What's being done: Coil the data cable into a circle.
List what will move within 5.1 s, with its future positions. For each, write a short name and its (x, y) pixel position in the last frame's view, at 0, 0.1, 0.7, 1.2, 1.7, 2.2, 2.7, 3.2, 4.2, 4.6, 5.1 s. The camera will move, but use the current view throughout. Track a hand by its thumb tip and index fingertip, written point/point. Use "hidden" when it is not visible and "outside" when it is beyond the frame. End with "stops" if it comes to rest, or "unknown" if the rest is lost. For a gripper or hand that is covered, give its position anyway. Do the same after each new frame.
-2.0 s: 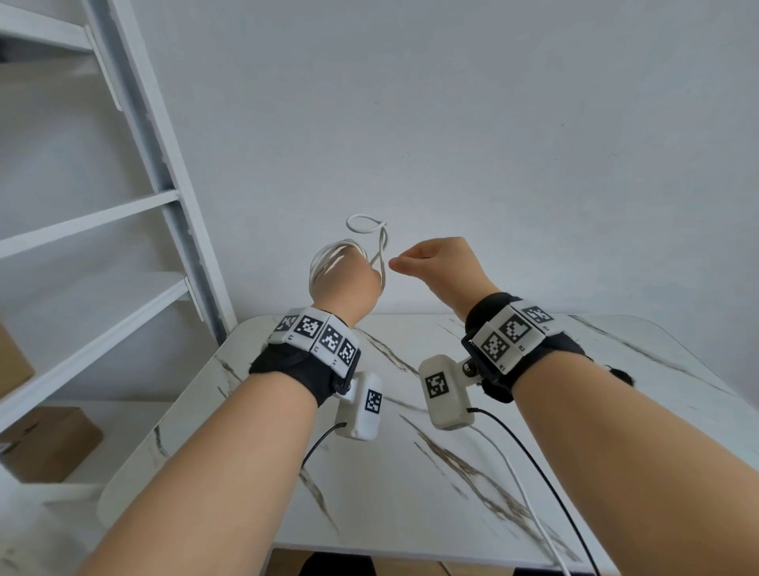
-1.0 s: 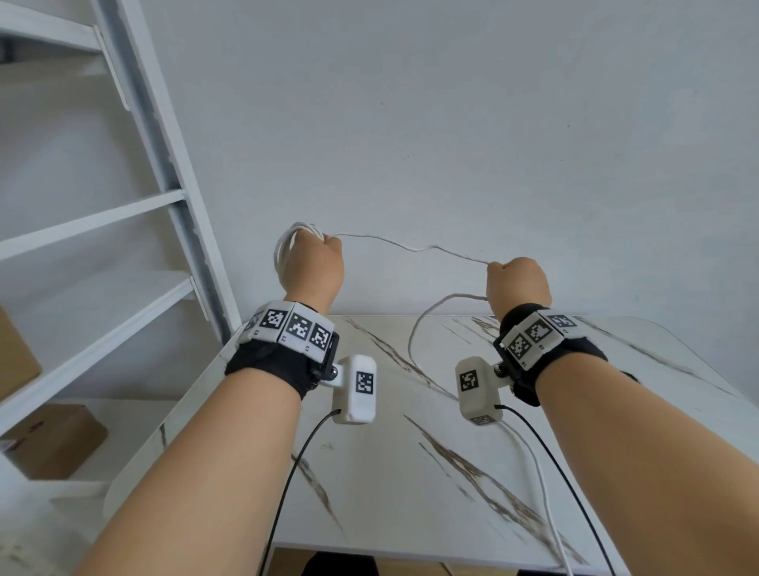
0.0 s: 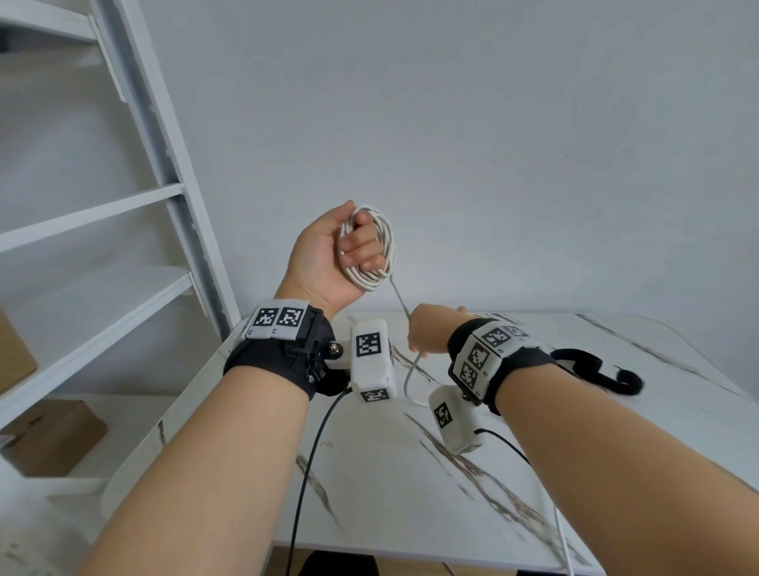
white data cable: (369, 249) (358, 252) (298, 228) (340, 251) (392, 270) (382, 264) (326, 238) (267, 227) (385, 289) (347, 267) (362, 271)
left hand: (360, 208)/(365, 221) (349, 214)/(355, 221) (330, 225)/(335, 237) (371, 267)/(364, 277) (402, 274)/(383, 303) (375, 209)/(380, 251) (314, 211)/(319, 211) (297, 221)/(299, 230) (406, 250)/(394, 292) (338, 229)/(346, 253) (350, 228)/(360, 255)
right hand: (421, 342)/(426, 350) (404, 360)/(408, 367) (399, 331)/(390, 331) (423, 257)/(409, 256) (444, 258)/(438, 251) (418, 268)/(428, 293) (397, 314)/(403, 320) (390, 337)/(387, 339) (417, 249)/(433, 263) (412, 270)/(422, 277) (445, 267)/(440, 273)

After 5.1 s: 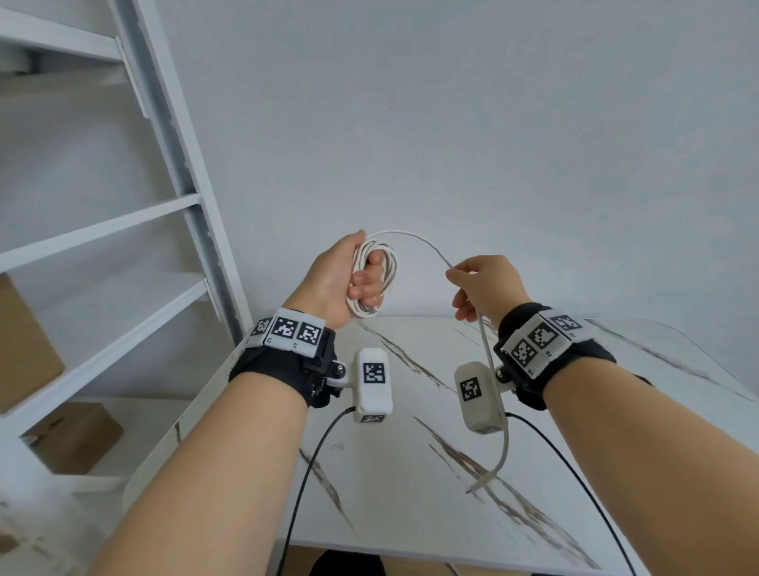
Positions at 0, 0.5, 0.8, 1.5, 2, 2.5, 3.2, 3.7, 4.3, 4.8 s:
white data cable: (372, 277) (363, 243) (336, 241) (400, 284) (397, 294) (397, 276) (406, 269) (427, 289) (425, 303) (454, 323)
left hand: (361, 236)/(370, 261) (350, 205)/(364, 219) (348, 228)/(349, 226) (404, 262)/(398, 302) (419, 260)/(405, 293) (393, 227)/(385, 263) (389, 222)/(393, 260) (414, 251)/(418, 277) (411, 264)/(408, 291) (442, 281)/(447, 316)
right hand: (453, 272)/(448, 278) (411, 330)/(401, 319) (403, 339)/(405, 341) (435, 249)/(434, 258) (446, 246)/(445, 250) (433, 276)/(420, 275) (424, 268)/(417, 278) (439, 274)/(439, 283) (436, 294)/(430, 273) (463, 304)/(453, 289)

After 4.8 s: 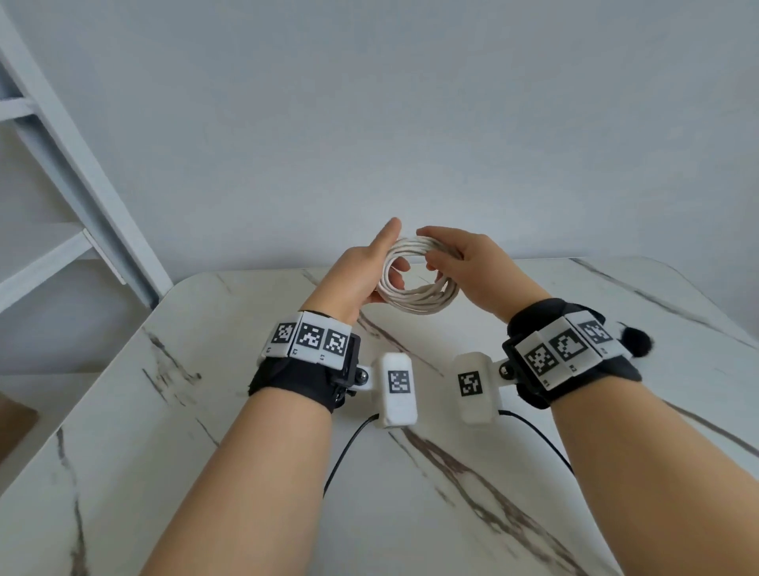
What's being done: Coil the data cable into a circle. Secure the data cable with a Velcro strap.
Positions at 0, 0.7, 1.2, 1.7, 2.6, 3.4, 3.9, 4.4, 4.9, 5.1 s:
white data cable: (419, 276) (427, 275) (433, 277) (437, 275) (497, 287) (487, 322) (419, 308) (419, 304) (437, 299) (445, 303)
black Velcro strap: (634, 341) (634, 341) (634, 341) (634, 341) (634, 341) (557, 352) (561, 331) (465, 349) (471, 347) (478, 351)
left hand: (402, 221)/(410, 268) (407, 234)/(410, 265) (413, 235)/(422, 257) (420, 233)/(420, 242) (482, 231)/(480, 245) (471, 259)/(468, 275) (399, 253)/(399, 262) (396, 244)/(395, 260) (427, 242)/(426, 258) (438, 248)/(437, 265)
right hand: (430, 251)/(417, 231) (435, 253)/(428, 227) (444, 259)/(428, 245) (445, 253)/(434, 232) (591, 271)/(567, 264) (574, 346)/(550, 332) (526, 300)/(529, 297) (428, 306)/(439, 313) (454, 280)/(452, 259) (466, 283)/(450, 273)

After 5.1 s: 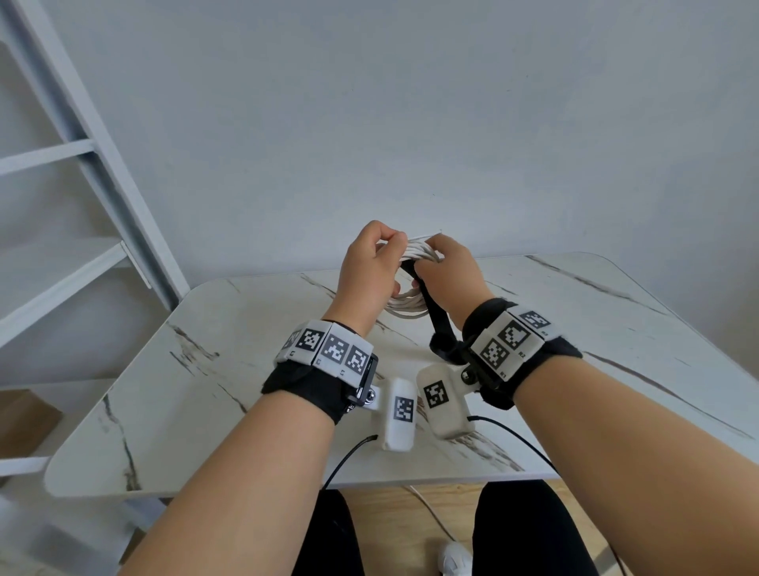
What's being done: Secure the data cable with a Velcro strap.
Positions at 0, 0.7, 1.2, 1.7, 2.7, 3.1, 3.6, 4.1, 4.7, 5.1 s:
white data cable: (410, 279) (421, 292) (417, 296) (402, 295) (400, 309) (406, 314) (411, 304) (417, 306) (394, 286) (397, 293)
black Velcro strap: (435, 312) (419, 303) (420, 306) (409, 301) (416, 257) (416, 268) (415, 267) (421, 268) (384, 257) (393, 251)
left hand: (401, 236)/(400, 247) (408, 248)/(407, 253) (401, 254)/(412, 247) (386, 248)/(391, 245) (393, 263)/(398, 264) (412, 272)/(410, 266) (411, 256)/(411, 256) (416, 256)/(413, 260) (382, 237)/(377, 243) (388, 239)/(383, 243)
right hand: (426, 264)/(414, 259) (438, 255)/(421, 244) (434, 262)/(422, 258) (406, 279)/(430, 283) (442, 235)/(431, 236) (425, 274)/(425, 277) (422, 298)/(426, 299) (413, 296)/(414, 300) (402, 265)/(404, 273) (390, 273)/(409, 289)

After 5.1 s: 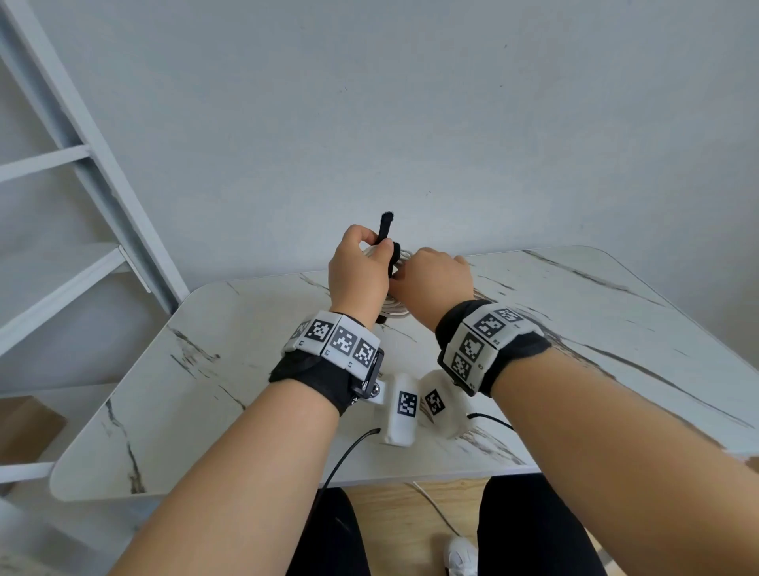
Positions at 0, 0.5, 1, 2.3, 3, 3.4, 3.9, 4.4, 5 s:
white data cable: (395, 291) (394, 286) (399, 287) (396, 294) (402, 278) (396, 275) (401, 276) (400, 283) (402, 297)
black Velcro strap: (390, 249) (389, 247) (406, 258) (404, 251) (400, 241) (394, 242) (394, 246) (400, 250) (411, 253)
left hand: (385, 237)/(380, 241) (385, 232)/(380, 237) (395, 239)/(388, 244) (394, 244)/(390, 244) (387, 227)/(384, 232) (380, 222)/(377, 228) (376, 228)/(371, 237) (385, 233)/(378, 239) (395, 246)/(390, 251)
right hand: (388, 271)/(407, 287) (394, 273)/(396, 280) (423, 259)/(417, 274) (425, 286)/(427, 281) (418, 260)/(400, 265) (415, 247)/(392, 256) (399, 277)/(410, 245) (412, 259)/(422, 255) (424, 236)/(431, 234)

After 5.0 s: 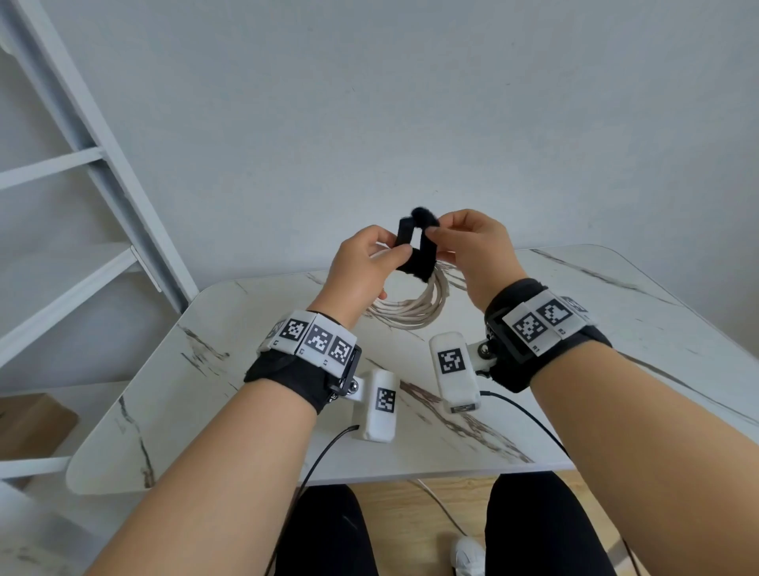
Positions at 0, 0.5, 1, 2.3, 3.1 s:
white data cable: (409, 296) (404, 302) (394, 303) (392, 295) (394, 291)
black Velcro strap: (419, 252) (414, 269) (408, 274) (397, 265) (395, 259)
left hand: (403, 245)/(398, 250) (407, 255)/(401, 256) (405, 262)/(398, 261) (381, 250)/(375, 251) (374, 241)/(371, 255)
right hand: (432, 235)/(438, 232) (417, 254)/(417, 260) (421, 234)/(411, 263) (407, 264)/(399, 282) (402, 255)/(400, 277)

